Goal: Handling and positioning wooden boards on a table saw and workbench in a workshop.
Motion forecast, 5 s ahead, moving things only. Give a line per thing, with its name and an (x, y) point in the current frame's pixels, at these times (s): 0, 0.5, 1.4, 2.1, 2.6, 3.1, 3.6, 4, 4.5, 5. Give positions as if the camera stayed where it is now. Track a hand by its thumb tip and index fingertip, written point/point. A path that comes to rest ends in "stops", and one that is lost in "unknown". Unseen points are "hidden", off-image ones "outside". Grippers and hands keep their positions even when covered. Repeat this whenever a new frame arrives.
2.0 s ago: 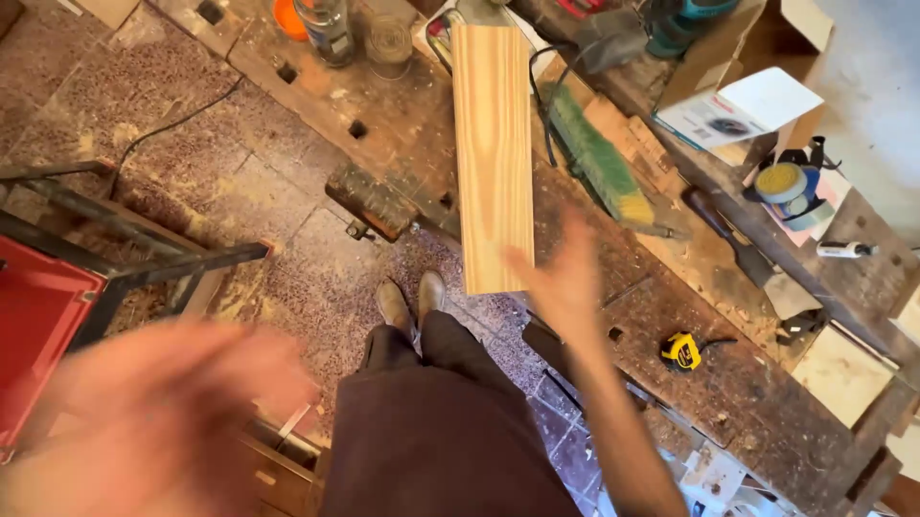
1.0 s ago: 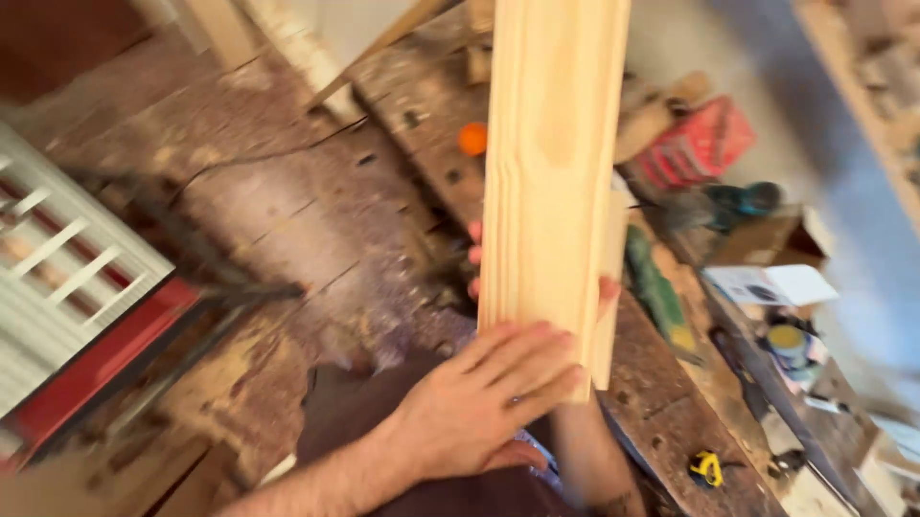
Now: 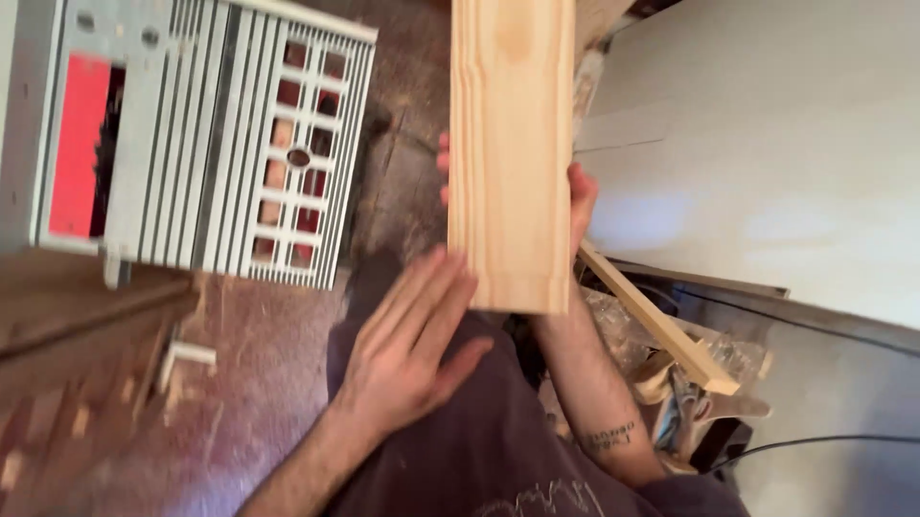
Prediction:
wide pine board with flame grain: (510, 144) (385, 22) outside outside outside outside outside outside outside outside
grey rip fence with red handle: (26, 122) (26, 122) (26, 122) (26, 122) (26, 122) (26, 122) (26, 122) (37, 37) (38, 35) (33, 29)
left hand: (490, 330)/(471, 276) (280, 79)/(257, 58) outside outside outside/(246, 11) outside outside outside outside outside
right hand: (574, 159)/(459, 125) (515, 1)/(490, 44) outside outside outside outside outside outside outside outside

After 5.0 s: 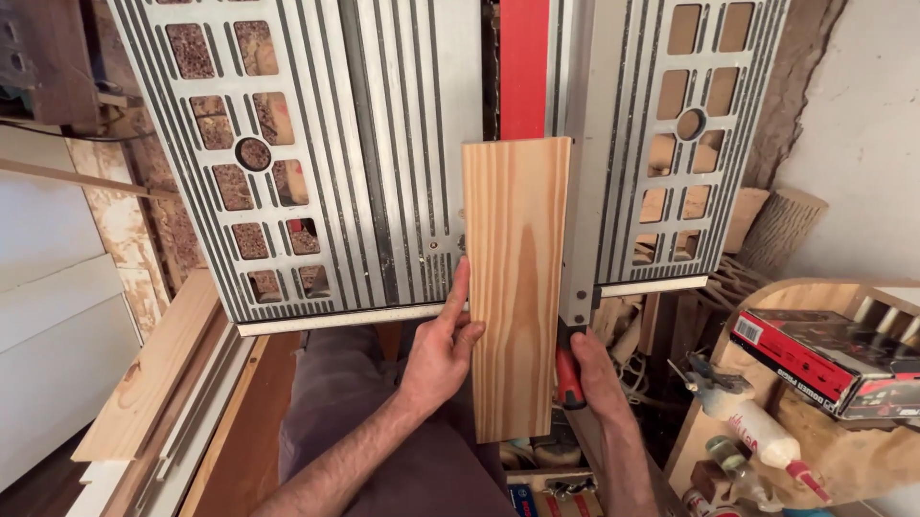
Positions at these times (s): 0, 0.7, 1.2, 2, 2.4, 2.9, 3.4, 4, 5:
wide pine board with flame grain: (515, 287) (526, 285) (531, 281) (534, 274) (535, 271) (537, 295) (413, 330) (334, 290) (439, 221)
grey rip fence with red handle: (594, 158) (605, 152) (605, 157) (613, 132) (614, 130) (616, 127) (607, 140) (609, 162) (598, 134)
left hand: (477, 322)/(457, 264) (487, 326)/(468, 264) (495, 315)/(472, 260) (500, 310)/(477, 256) (502, 309)/(479, 255) (505, 325)/(481, 270) (379, 380)/(332, 306) (289, 322)/(232, 263) (390, 247)/(361, 183)
right hand: (579, 333)/(558, 344) (578, 312)/(565, 315) (584, 325)/(600, 319) (570, 325)/(610, 319) (570, 324)/(610, 318) (571, 330)/(611, 318) (573, 350)/(619, 317) (573, 360)/(640, 329) (630, 352)/(631, 339)

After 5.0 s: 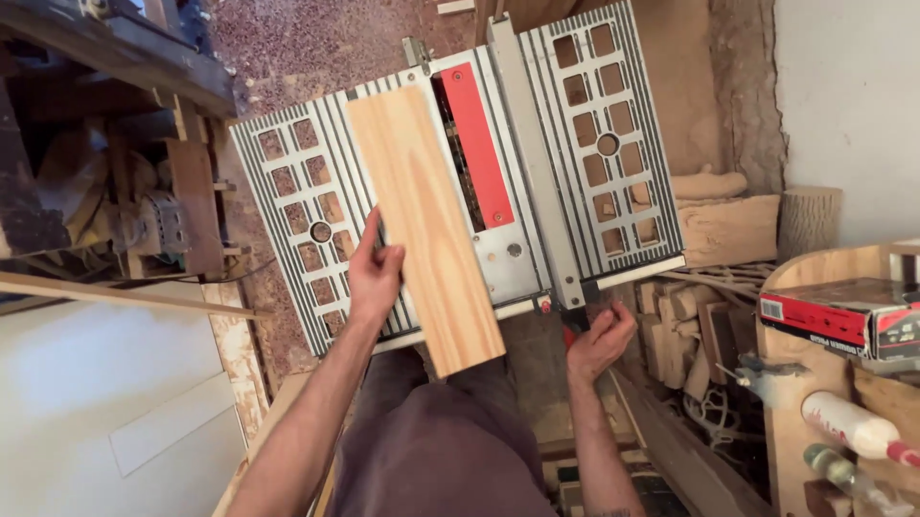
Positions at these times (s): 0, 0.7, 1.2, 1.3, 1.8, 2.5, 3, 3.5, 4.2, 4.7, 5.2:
wide pine board with flame grain: (425, 230) (442, 207) (438, 198) (437, 194) (420, 203) (286, 254) (75, 304) (131, 313) (348, 333) (493, 389) (512, 364)
left hand: (397, 252)/(372, 214) (439, 214)/(395, 179) (431, 206)/(391, 172) (432, 206)/(392, 172) (413, 212)/(375, 177) (269, 277)/(281, 264) (59, 356)/(68, 334) (111, 363)/(123, 339) (317, 408)/(324, 370) (455, 422)/(438, 359) (482, 397)/(460, 343)
right hand: (610, 315)/(613, 308) (469, 327)/(475, 323) (504, 304)/(499, 305) (505, 300)/(497, 301) (532, 312)/(512, 310) (341, 406)/(347, 385) (400, 344)/(399, 333) (393, 338)/(394, 328) (369, 413)/(378, 409) (537, 423)/(534, 439) (556, 392)/(556, 398)

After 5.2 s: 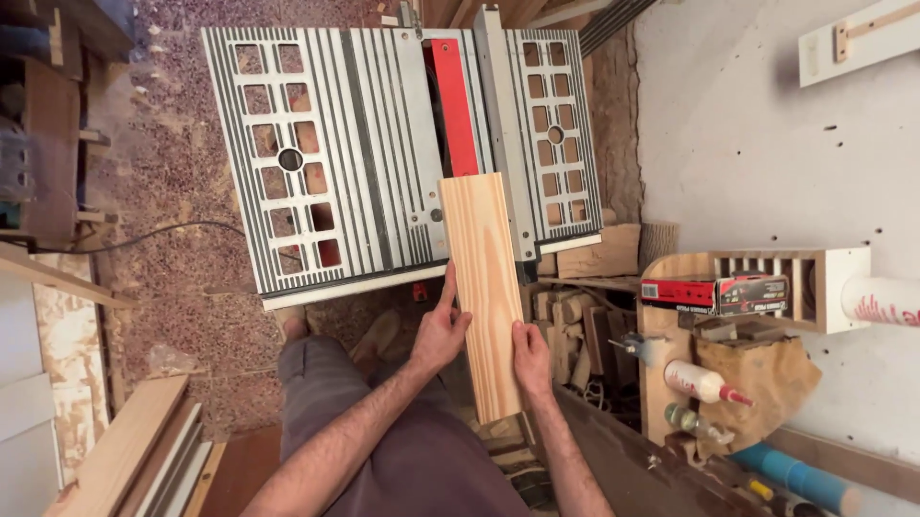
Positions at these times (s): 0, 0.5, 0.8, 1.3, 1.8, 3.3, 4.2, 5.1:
wide pine board with flame grain: (486, 294) (482, 279) (480, 271) (480, 265) (478, 254) (471, 227) (471, 213) (470, 193)
left hand: (464, 317)/(448, 265) (461, 297)/(444, 246) (460, 293)/(443, 241) (469, 336)/(451, 280) (466, 324)/(449, 269) (456, 295)/(440, 239) (467, 325)/(467, 284) (464, 327)/(468, 262)
right hand: (518, 325)/(513, 336) (495, 271)/(490, 247) (496, 257)/(483, 227) (499, 254)/(483, 220) (497, 245)/(479, 210) (489, 219)/(473, 182) (490, 202)/(474, 165) (496, 325)/(484, 251)

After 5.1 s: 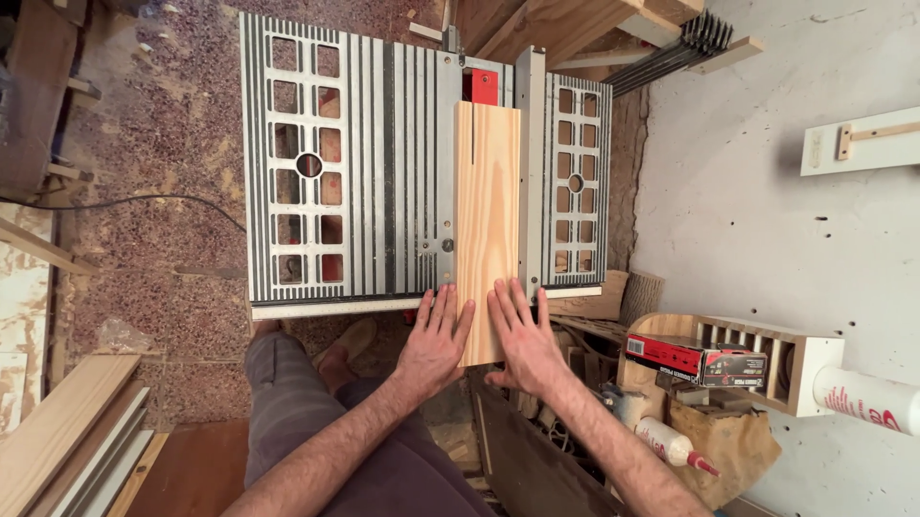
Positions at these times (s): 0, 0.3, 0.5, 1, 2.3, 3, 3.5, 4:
wide pine board with flame grain: (486, 233) (489, 222) (488, 215) (489, 200) (473, 166) (484, 126) (495, 102) (483, 73)
left hand: (456, 367)/(473, 304) (458, 360)/(476, 293) (458, 352)/(475, 283) (461, 339)/(477, 267) (327, 313)/(336, 274) (308, 253)/(310, 227) (351, 83)/(349, 77) (460, 3)/outside
right hand: (490, 373)/(491, 295) (500, 358)/(493, 288) (503, 350)/(494, 277) (501, 334)/(495, 262) (484, 306)/(486, 214) (491, 271)/(500, 178) (506, 244)/(506, 165) (503, 214)/(502, 132)

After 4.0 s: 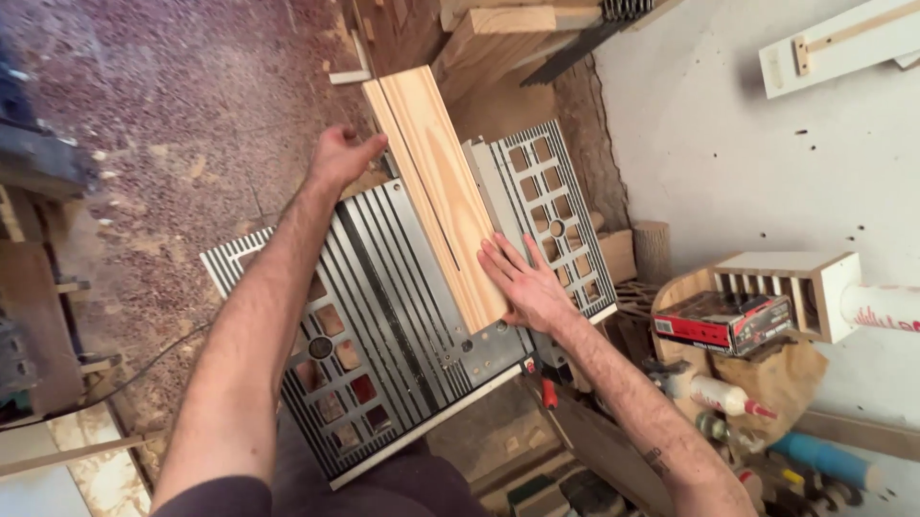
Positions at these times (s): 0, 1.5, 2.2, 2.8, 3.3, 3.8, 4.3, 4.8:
wide pine board with flame grain: (438, 198) (423, 138) (390, 74) (413, 151) outside outside outside outside
thin pine strip: hidden (398, 153) (221, 124) (43, 483) outside outside outside outside
left hand: (389, 140)/(357, 136) (404, 113)/(395, 117) (217, 81)/(218, 88) outside outside outside outside outside
right hand: (509, 322)/(479, 256) (489, 270)/(457, 201) (468, 218)/(429, 140) (478, 154)/(445, 134) (327, 248)/(201, 170) outside outside outside

